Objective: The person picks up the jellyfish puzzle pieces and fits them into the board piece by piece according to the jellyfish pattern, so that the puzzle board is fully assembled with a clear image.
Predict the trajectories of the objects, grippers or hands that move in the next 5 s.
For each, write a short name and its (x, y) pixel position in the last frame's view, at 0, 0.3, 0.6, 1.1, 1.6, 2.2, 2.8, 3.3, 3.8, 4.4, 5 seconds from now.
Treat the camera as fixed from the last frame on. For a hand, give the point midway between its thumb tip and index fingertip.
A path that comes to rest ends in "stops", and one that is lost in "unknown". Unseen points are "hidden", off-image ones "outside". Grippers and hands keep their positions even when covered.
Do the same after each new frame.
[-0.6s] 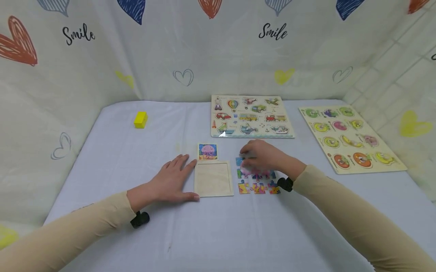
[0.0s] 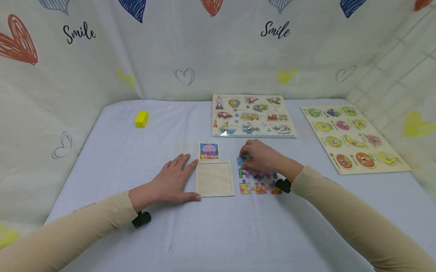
blue corner jigsaw piece with pink patch: (241, 162) (240, 161) (238, 162) (223, 162) (209, 169) (204, 169) stops
right hand: (246, 164) (246, 163) (245, 162) (230, 162) (215, 168) (212, 167) (215, 170) (215, 170) (223, 167) (251, 156) (261, 159)

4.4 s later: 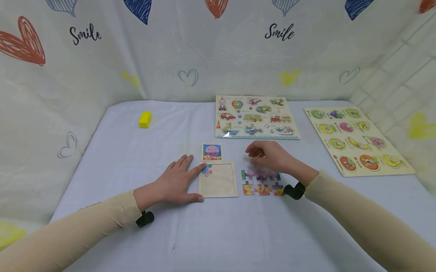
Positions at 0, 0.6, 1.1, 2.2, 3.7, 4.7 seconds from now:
pink jigsaw piece with jellyfish eyes: (259, 162) (259, 162) (258, 162) (235, 163) (214, 169) (217, 169)
right hand: (254, 158) (264, 161) (264, 163) (242, 161) (224, 168) (229, 166)

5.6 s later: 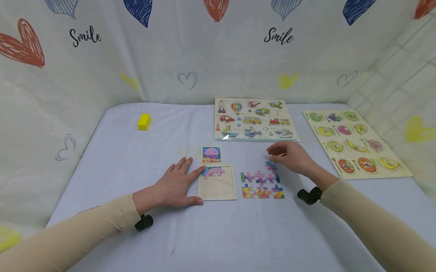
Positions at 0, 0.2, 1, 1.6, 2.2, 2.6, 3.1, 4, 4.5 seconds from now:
blue corner jigsaw piece with pink edge: (271, 165) (271, 165) (272, 164) (264, 160) (239, 163) (229, 170) stops
right hand: (274, 156) (277, 161) (276, 166) (270, 160) (246, 162) (236, 169) (234, 170) stops

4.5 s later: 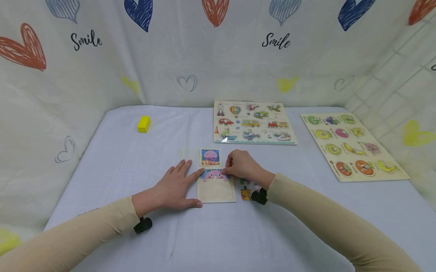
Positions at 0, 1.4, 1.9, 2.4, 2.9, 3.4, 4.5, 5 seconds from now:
green and pink jigsaw piece: (244, 181) (244, 181) (245, 180) (244, 180) (236, 178) (223, 179) (206, 185) (206, 184)
right hand: (231, 173) (253, 178) (252, 182) (252, 180) (244, 176) (233, 177) (214, 182) (215, 181)

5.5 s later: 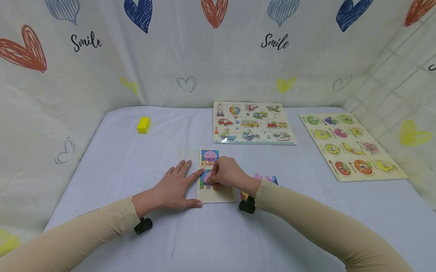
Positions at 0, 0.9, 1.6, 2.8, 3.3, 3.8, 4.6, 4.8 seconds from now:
pink jigsaw piece with tentacles: (258, 177) (258, 177) (258, 177) hidden (260, 178) (259, 177) (243, 174) (236, 175)
right hand: (215, 182) (216, 181) (213, 190) (249, 169) (265, 179) (264, 178) (248, 174) (241, 174)

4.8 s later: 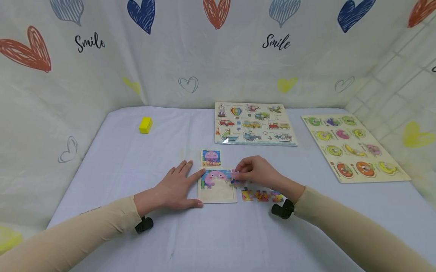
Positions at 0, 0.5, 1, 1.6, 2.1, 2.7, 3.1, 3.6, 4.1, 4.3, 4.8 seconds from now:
pink jigsaw piece with tentacles: (235, 177) (221, 182) (216, 185) stops
right hand: (241, 177) (228, 180) (223, 183) (224, 182) (224, 180) (224, 181) (225, 181) (243, 174) (274, 173) (281, 178) (282, 183)

